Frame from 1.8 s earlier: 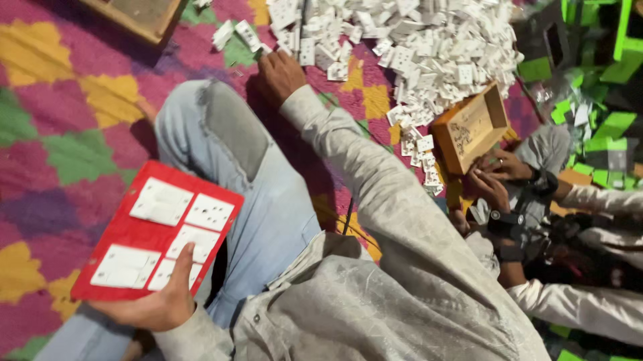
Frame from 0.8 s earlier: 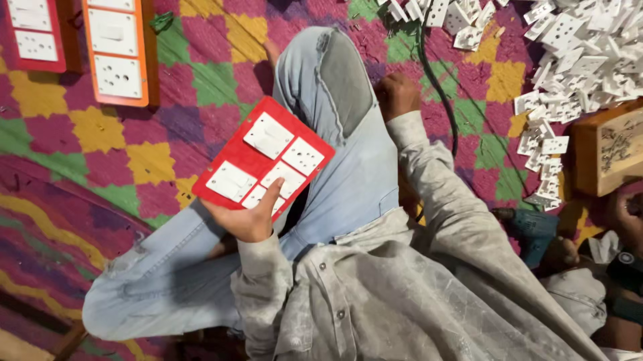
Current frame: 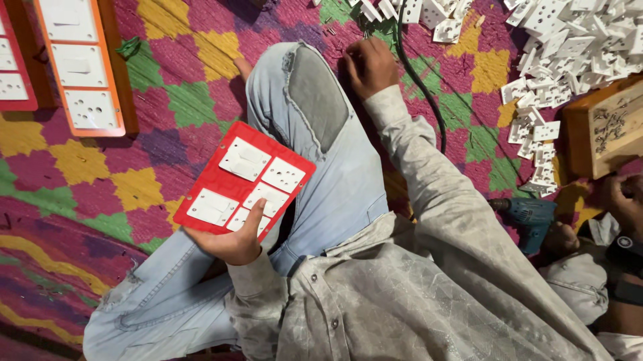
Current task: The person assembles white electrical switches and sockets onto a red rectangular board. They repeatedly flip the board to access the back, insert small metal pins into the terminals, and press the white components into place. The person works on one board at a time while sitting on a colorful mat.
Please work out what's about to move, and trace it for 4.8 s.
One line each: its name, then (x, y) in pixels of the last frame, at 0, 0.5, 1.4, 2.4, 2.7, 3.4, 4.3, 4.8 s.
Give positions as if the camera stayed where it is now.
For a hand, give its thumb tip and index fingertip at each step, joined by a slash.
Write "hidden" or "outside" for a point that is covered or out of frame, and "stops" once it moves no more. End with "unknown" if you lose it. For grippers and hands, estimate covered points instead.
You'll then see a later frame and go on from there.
red switchboard with white switches and sockets: (244, 185) (244, 182) (242, 187) (218, 201) (209, 201) (248, 173) (265, 164) (270, 166)
wooden box with divided compartments: outside outside outside outside (481, 74) (360, 295) stops
left hand: (260, 201)/(193, 196) (259, 199)/(191, 196) (256, 200)/(184, 204) (240, 208)/(178, 219) (236, 210)/(174, 218) (264, 191)/(198, 196) (282, 186)/(221, 178) (289, 184)/(229, 176)
right hand: (348, 57)/(353, 53) (335, 65)/(340, 58) (271, 27)/outside outside (417, 103)/(436, 94) (445, 113)/(448, 102) unknown

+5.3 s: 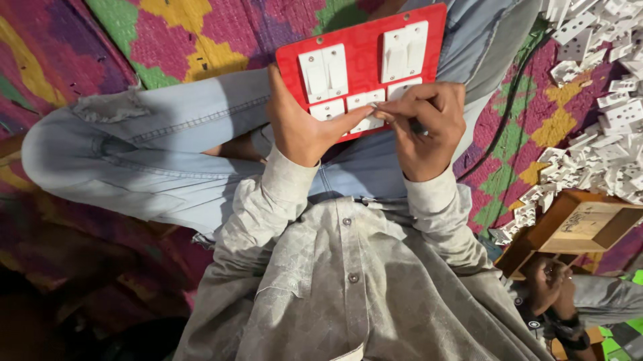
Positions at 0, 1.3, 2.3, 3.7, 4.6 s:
red switchboard with white switches and sockets: (360, 72) (336, 106) (370, 74) (360, 91) (358, 87)
left hand: (369, 105)/(304, 60) (330, 122)/(301, 86) (353, 101)/(317, 65) (350, 105)/(309, 74) (350, 104)/(311, 75)
right hand: (378, 109)/(385, 99) (354, 123)/(389, 48) (375, 107)/(423, 39) (383, 110)/(410, 48) (376, 104)/(422, 33)

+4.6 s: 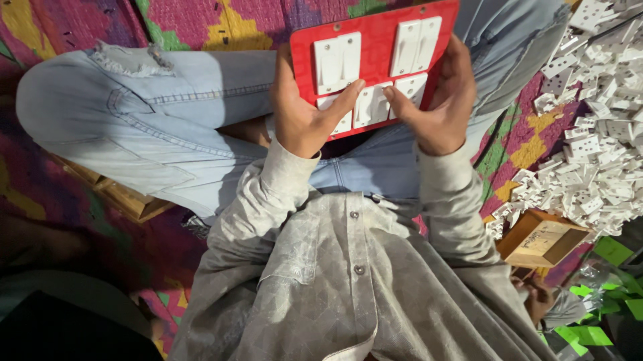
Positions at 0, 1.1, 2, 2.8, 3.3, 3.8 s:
red switchboard with white switches and sockets: (370, 68) (357, 64) (364, 62) (360, 60) (394, 59) (388, 48)
left hand: (359, 86)/(323, 49) (362, 102)/(317, 45) (365, 103)/(306, 50) (364, 101)/(290, 46) (392, 97)/(339, 41) (386, 89)/(321, 33)
right hand: (386, 88)/(441, 21) (392, 101)/(400, 86) (500, 84)/(509, 79) unknown

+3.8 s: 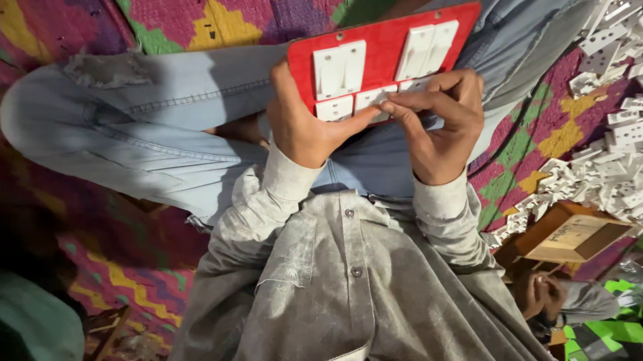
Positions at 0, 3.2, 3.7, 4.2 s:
red switchboard with white switches and sockets: (380, 65) (278, 178) (285, 152) (301, 96)
left hand: (379, 107)/(305, 51) (280, 204)/(205, 138) (291, 168)/(213, 115) (303, 129)/(229, 58)

